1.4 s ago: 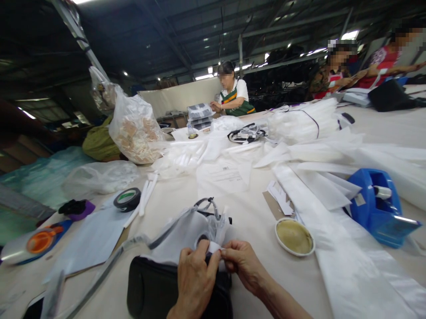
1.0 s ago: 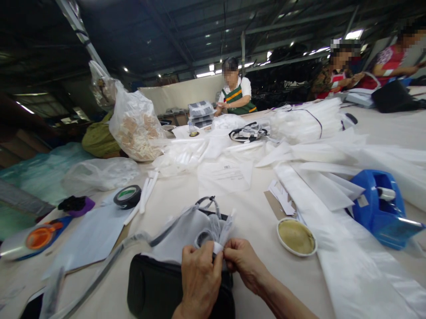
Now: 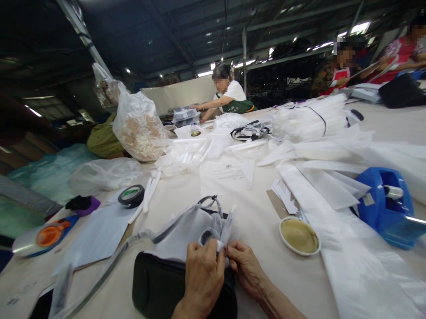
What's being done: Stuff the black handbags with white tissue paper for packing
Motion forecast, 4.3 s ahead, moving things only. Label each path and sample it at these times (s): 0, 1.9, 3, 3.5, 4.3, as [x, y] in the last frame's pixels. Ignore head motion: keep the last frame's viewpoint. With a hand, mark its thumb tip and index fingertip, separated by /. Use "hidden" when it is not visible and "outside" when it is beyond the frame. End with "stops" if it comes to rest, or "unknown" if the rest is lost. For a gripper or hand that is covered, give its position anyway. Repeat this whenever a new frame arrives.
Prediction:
white tissue strip: [220, 246] hidden [217, 244] [221, 233] [219, 245]
right hand: [225, 247]/[229, 256] [396, 240]/[400, 252] [216, 243]/[223, 242] [214, 236]/[228, 233] [224, 246]/[229, 247]

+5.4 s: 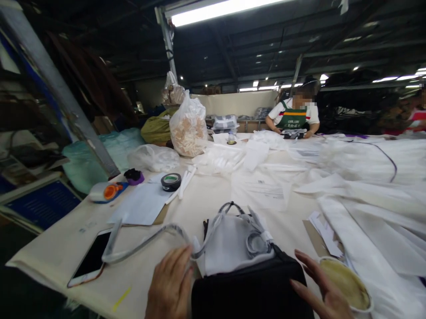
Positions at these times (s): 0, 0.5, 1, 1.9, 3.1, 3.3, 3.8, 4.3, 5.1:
long black strap in plastic sleeve: [160, 230] [156, 235] [147, 252] [168, 298] outside outside outside outside outside
left hand: [190, 271]/[194, 248] [181, 239]/[186, 245] [176, 225]/[184, 225] outside outside outside outside outside outside
right hand: [296, 275]/[296, 255] [240, 259]/[232, 245] [217, 215]/[218, 216] [224, 226]/[206, 216] [208, 315]/[187, 293] [226, 290]/[202, 278] [221, 308]/[200, 292] outside/[196, 312] [233, 298]/[205, 303]

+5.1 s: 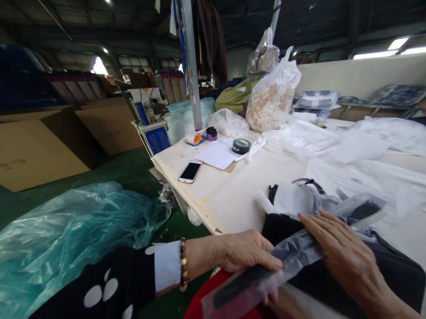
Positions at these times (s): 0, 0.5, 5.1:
long black strap in plastic sleeve: [293, 253] [297, 246] [303, 220]
left hand: [283, 273]/[281, 273] [292, 259]/[288, 262] [291, 190]/[299, 196]

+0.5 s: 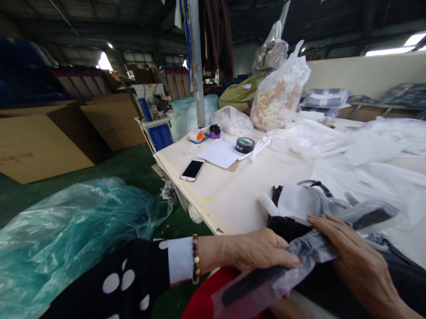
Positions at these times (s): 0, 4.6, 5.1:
long black strap in plastic sleeve: [303, 251] [317, 228] [330, 228]
left hand: [297, 264]/[292, 267] [304, 195]/[310, 201] unknown

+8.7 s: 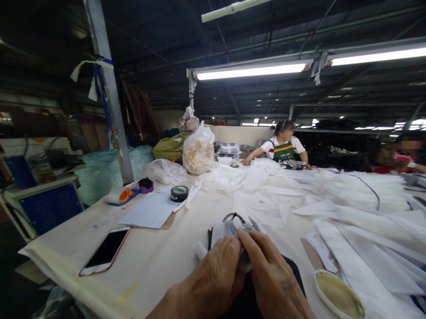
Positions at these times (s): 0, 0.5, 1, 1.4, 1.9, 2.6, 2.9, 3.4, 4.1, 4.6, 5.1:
long black strap in plastic sleeve: [243, 253] [252, 247] [249, 245] [252, 246] [257, 251] [232, 243] [234, 237] [239, 227] [242, 220] [242, 220] [235, 219]
left hand: [238, 266]/[250, 244] [249, 248]/[255, 242] [256, 254]/[254, 256] [252, 258]/[250, 258] [258, 269]/[255, 241] [225, 242]/[234, 234] [232, 241]/[234, 227] [234, 227]/[233, 224] [237, 219]/[241, 219] [238, 218]/[238, 220] [236, 218]/[235, 217]
right hand: [256, 255]/[238, 231] [264, 245]/[255, 227] [264, 249]/[251, 230] [266, 251]/[251, 231] [263, 253]/[257, 240] [243, 245]/[229, 231] [249, 239]/[237, 229] [247, 236]/[241, 229] [242, 228]/[238, 226] [241, 224]/[236, 225] [234, 223]/[232, 229]

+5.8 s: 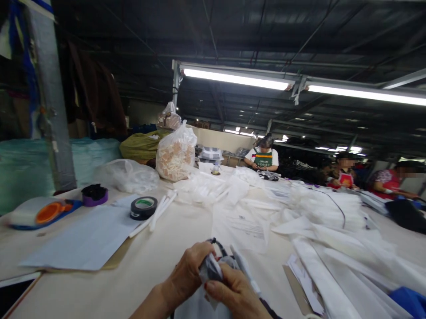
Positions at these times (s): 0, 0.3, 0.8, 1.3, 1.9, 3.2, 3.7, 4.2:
long black strap in plastic sleeve: [211, 269] [210, 271] [217, 267] [211, 273] [205, 279] [200, 282] [196, 285] [199, 291]
left hand: [212, 262]/[215, 262] [210, 261]/[208, 268] [219, 264]/[219, 256] [165, 302]/outside outside outside unknown
right hand: [209, 285]/[209, 291] [212, 289]/[206, 290] [215, 269]/[214, 288] [209, 282]/[210, 297] [200, 296]/[216, 314] [195, 304]/outside [192, 315]/outside [195, 312]/outside

